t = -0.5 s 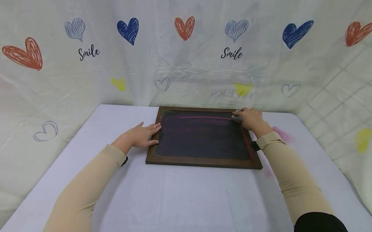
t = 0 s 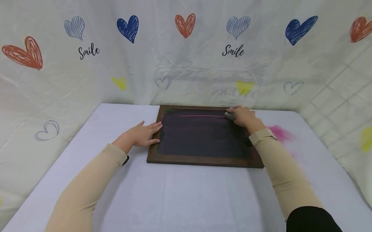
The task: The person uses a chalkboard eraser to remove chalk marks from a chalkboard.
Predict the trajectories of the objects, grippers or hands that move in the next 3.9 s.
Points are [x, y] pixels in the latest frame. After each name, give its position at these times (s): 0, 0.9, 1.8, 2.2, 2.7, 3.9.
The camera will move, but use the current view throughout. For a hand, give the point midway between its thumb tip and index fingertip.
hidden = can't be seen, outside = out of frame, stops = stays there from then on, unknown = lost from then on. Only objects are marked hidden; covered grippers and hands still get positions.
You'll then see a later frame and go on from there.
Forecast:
gray chalkboard eraser: [231, 115] [197, 113] [196, 113] [226, 113] [202, 116] [186, 113]
right hand: [237, 115] [201, 114] [200, 113] [229, 112] [206, 116] [190, 113]

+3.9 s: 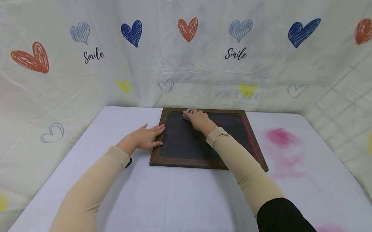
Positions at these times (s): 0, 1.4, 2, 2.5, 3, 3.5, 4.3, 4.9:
gray chalkboard eraser: [188, 115] [187, 129] [221, 116] [181, 138] [188, 137] [218, 117] [220, 124] [219, 140]
right hand: [192, 115] [193, 133] [227, 115] [187, 141] [194, 140] [224, 117] [225, 127] [224, 144]

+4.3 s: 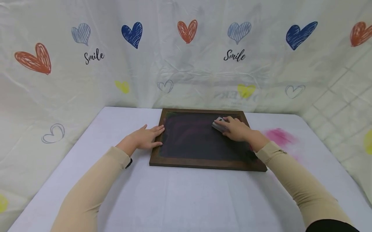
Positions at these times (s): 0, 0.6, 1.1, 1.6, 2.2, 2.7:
gray chalkboard eraser: [220, 125] [218, 141] [225, 135] [245, 127] [273, 125] [278, 128]
right hand: [224, 127] [224, 144] [231, 139] [251, 129] [279, 126] [285, 127]

